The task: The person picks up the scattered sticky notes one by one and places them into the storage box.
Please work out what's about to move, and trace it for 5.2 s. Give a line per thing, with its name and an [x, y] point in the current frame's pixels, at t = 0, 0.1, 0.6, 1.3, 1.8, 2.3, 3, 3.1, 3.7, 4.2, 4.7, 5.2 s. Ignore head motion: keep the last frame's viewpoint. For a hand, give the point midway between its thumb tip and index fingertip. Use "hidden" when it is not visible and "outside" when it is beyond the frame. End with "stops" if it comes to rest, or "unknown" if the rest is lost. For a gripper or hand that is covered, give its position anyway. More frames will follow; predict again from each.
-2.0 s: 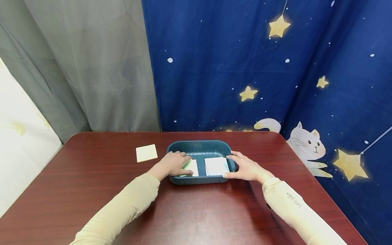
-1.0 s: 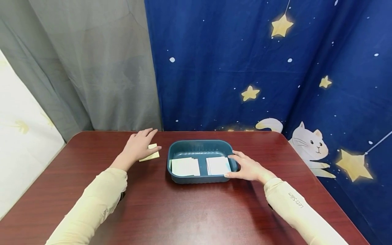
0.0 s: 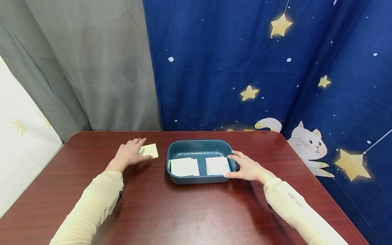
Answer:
yellow sticky note pad: [148, 152] [148, 152] [148, 152] [149, 152] [150, 152] [150, 154] [151, 156] [152, 156] [152, 155] [151, 154] [149, 152] [155, 149]
left hand: [144, 148] [145, 148] [146, 150] [145, 152] [145, 152] [145, 152] [146, 151] [146, 151] [144, 148] [145, 145] [145, 142] [152, 139]

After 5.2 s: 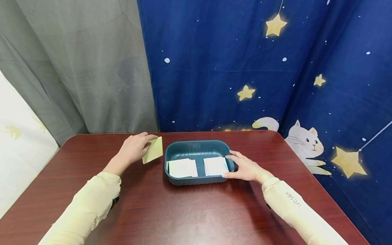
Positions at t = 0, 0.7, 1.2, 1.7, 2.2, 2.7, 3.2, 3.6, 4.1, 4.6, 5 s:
yellow sticky note pad: [153, 150] [158, 144] [165, 141] [172, 141] [178, 144] [181, 148] [183, 156] [182, 160] [181, 162] stops
left hand: [149, 141] [156, 134] [163, 130] [170, 131] [176, 134] [179, 139] [181, 145] [181, 150] [179, 151] [179, 153] [179, 154]

